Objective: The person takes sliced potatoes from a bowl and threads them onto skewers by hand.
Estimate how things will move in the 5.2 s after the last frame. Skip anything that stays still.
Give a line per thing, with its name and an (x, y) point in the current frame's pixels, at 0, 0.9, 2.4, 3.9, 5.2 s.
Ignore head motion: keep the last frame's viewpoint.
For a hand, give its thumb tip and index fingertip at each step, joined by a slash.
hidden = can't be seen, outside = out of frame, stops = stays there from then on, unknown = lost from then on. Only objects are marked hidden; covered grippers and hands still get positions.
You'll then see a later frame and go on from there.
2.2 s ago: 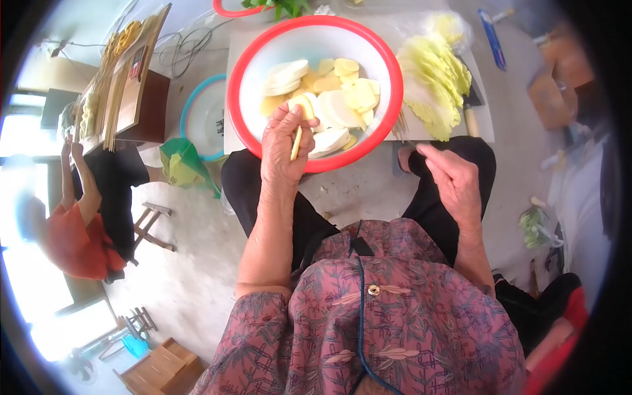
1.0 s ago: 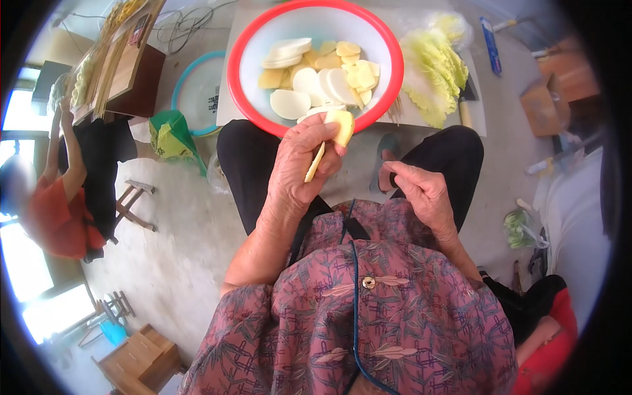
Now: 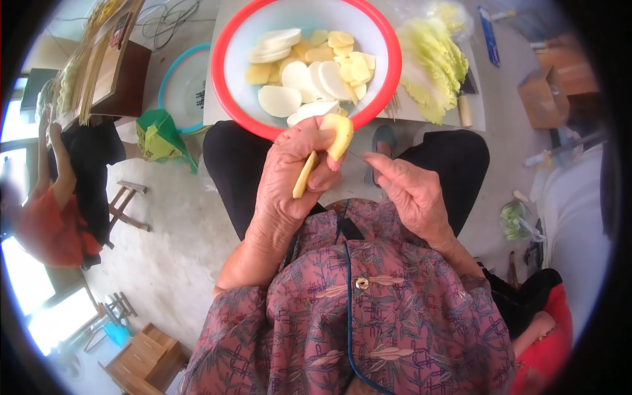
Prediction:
thin bamboo skewer: (357, 156) (369, 158) hidden (374, 127) (359, 144)
yellow potato slice: (339, 134) (352, 138) (366, 147) (375, 106) (332, 119)
yellow potato slice: (304, 175) (337, 188) (360, 194) (360, 138) (358, 142)
left hand: (327, 132)/(337, 133) (348, 139)/(352, 126) (355, 150)/(362, 131) (356, 137)/(358, 130) (321, 113)/(332, 107)
right hand: (381, 179)/(369, 156) (382, 175)/(370, 153) (378, 173)/(365, 158) (377, 134)/(371, 137) (376, 160)/(372, 155)

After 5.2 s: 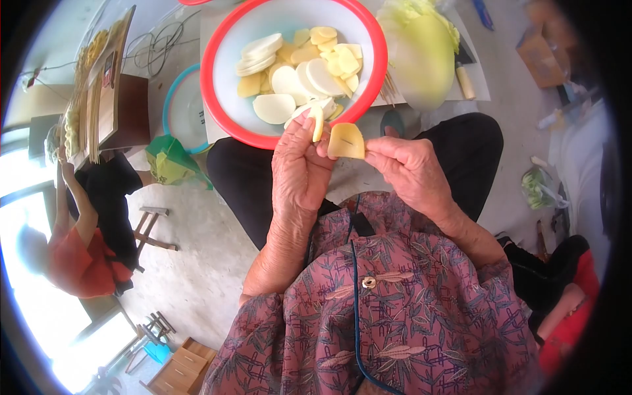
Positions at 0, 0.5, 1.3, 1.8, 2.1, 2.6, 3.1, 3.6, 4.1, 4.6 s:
thin bamboo skewer: (348, 142) (349, 142) (348, 145) (353, 148) (354, 153) (349, 165) (349, 166) (349, 163) stops
yellow potato slice: (316, 122) (320, 123) (325, 126) (328, 129) (327, 130) (328, 136) stops
yellow potato slice: (347, 141) (348, 141) (348, 144) (354, 147) (355, 151) (354, 157) (353, 156) (350, 155) stops
left hand: (304, 118)/(315, 109) (308, 118)/(321, 110) (323, 135)/(324, 113) (331, 144)/(326, 118) (330, 139)/(321, 118) (330, 146)/(320, 127) (329, 147)/(324, 131) (325, 145)/(319, 132) stops
right hand: (367, 156)/(364, 151) (369, 156)/(364, 149) (366, 160)/(361, 154) (369, 163)/(364, 158) (365, 164)/(362, 165) (372, 182)/(358, 176) (372, 178)/(356, 174) (369, 176)/(356, 170) (367, 171)/(357, 171) (368, 169)/(359, 164)

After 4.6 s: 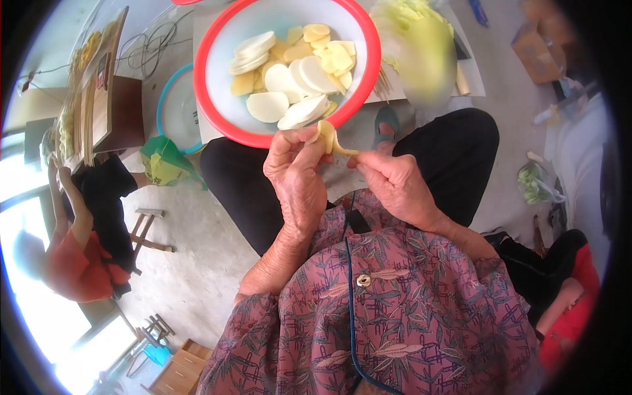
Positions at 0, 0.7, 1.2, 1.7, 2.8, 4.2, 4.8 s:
thin bamboo skewer: (344, 157) (346, 158) (346, 164) (340, 138) (336, 144) (331, 146) (329, 145)
yellow potato slice: (324, 133) (325, 134) (330, 141) (322, 113) hidden (296, 97) hidden
yellow potato slice: (344, 149) (345, 151) (349, 157) (337, 130) (335, 143) (314, 116) (317, 118)
left hand: (318, 141)/(313, 133) (318, 140)/(315, 133) (312, 142)/(309, 137) (328, 135)/(310, 116) (316, 131)/(320, 121) (276, 77)/(297, 87) (282, 83)/(301, 96)
right hand: (362, 166)/(354, 161) (359, 162)/(352, 175) (358, 171)/(347, 183) (351, 151)/(346, 150) (344, 145)/(336, 137) (356, 165)/(343, 155) (350, 164)/(340, 151)

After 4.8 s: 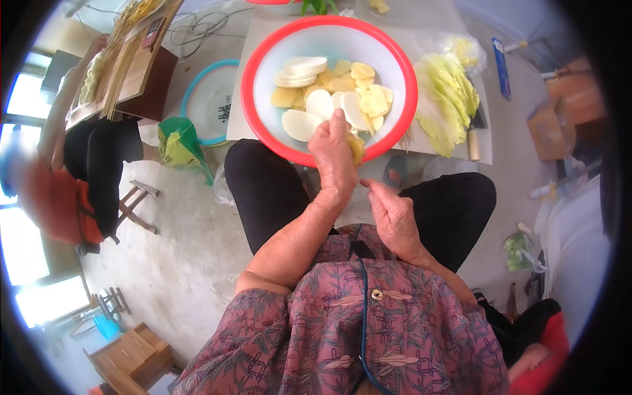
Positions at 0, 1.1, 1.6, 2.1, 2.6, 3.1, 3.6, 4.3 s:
thin bamboo skewer: (358, 175) (414, 132) (410, 133) (411, 133) (410, 136) (427, 83) (455, 66) (442, 85)
yellow potato slice: hidden (406, 109) (404, 110) (401, 110) (402, 112) (419, 61) (453, 51) (435, 69)
yellow potato slice: (355, 149) (411, 128) (408, 128) (408, 127) (408, 129) (427, 81) (456, 68) (443, 88)
left hand: (335, 110)/(346, 126) (344, 137)/(336, 133) (344, 136)/(336, 134) (344, 137)/(336, 135) (340, 136)/(334, 135) (340, 137)/(335, 135) (369, 107)/(363, 103) (378, 105)/(369, 95)
right hand: (372, 196)/(366, 183) (416, 147)/(408, 149) (410, 146)/(404, 148) (410, 148)/(407, 145) (408, 149)/(404, 146) (435, 102)/(429, 99) (456, 88)/(452, 86) (452, 111)/(447, 108)

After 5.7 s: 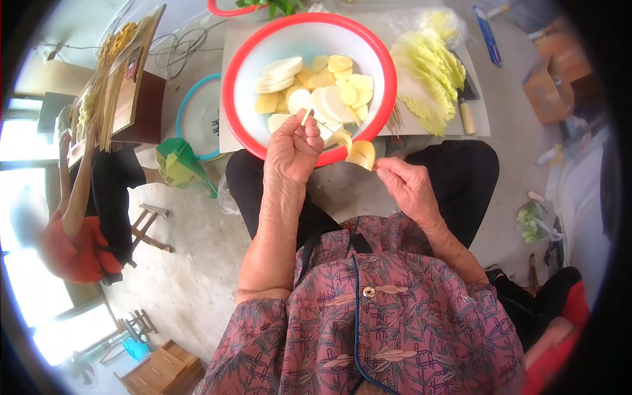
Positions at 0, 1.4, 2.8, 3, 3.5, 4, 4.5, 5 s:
thin bamboo skewer: (351, 145) (355, 170) (352, 171) (352, 167) (348, 170) (340, 169) (332, 162) (340, 149)
yellow potato slice: (342, 139) (344, 155) (342, 156) (341, 152) (329, 145) (325, 148) (328, 141) (331, 134)
yellow potato slice: (361, 155) (360, 173) (354, 171) (354, 166) (344, 160) (336, 163) (336, 167) (345, 150)
pale yellow potato slice: hidden (324, 127) (328, 135) (328, 130) (319, 127) (305, 121) (293, 118) (302, 103)
left hand: (301, 112)/(302, 113) (317, 131)/(311, 121) (321, 141)/(315, 129) (321, 135)/(317, 124) (306, 109)/(325, 115) (317, 112)/(321, 125) (315, 115)/(316, 126) (321, 132)/(330, 129)
right hand: (381, 170)/(378, 165) (379, 192)/(366, 197) (372, 187)/(360, 194) (372, 182)/(361, 191) (366, 190)/(354, 193) (356, 191)/(352, 186) (345, 180)/(345, 178) (356, 174)/(349, 184)

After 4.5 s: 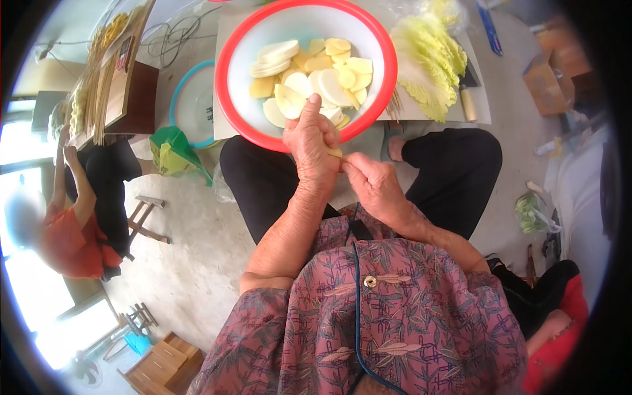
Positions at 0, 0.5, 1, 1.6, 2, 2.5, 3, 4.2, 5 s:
thin bamboo skewer: (331, 146) (340, 132) (335, 138) (336, 134) (339, 132) (336, 142) (346, 147) outside outside
yellow potato slice: (327, 125) (329, 117) (326, 123) (320, 113) (321, 114) (320, 123) (328, 129) outside outside
yellow potato slice: (335, 152) (345, 134) (340, 141) (342, 140) (343, 135) (341, 145) (351, 151) outside outside
pale yellow potato slice: (289, 101) (298, 85) (299, 88) (299, 86) (303, 88) (304, 100) (305, 96) outside outside
left hand: (313, 97)/(314, 109) (319, 115)/(329, 113) (317, 113)/(326, 112) (322, 110)/(327, 106) (326, 111)/(330, 110) (296, 91)/(308, 90) (313, 94)/(317, 95) (269, 37)/(277, 39) (277, 44)/(284, 46)
right hand: (345, 166)/(345, 164) (357, 159)/(350, 170) (353, 164)/(350, 163) (354, 166)/(353, 159) (364, 167)/(360, 150) (360, 171)/(356, 158) (368, 175)/(364, 163) outside (388, 29)/(387, 34)

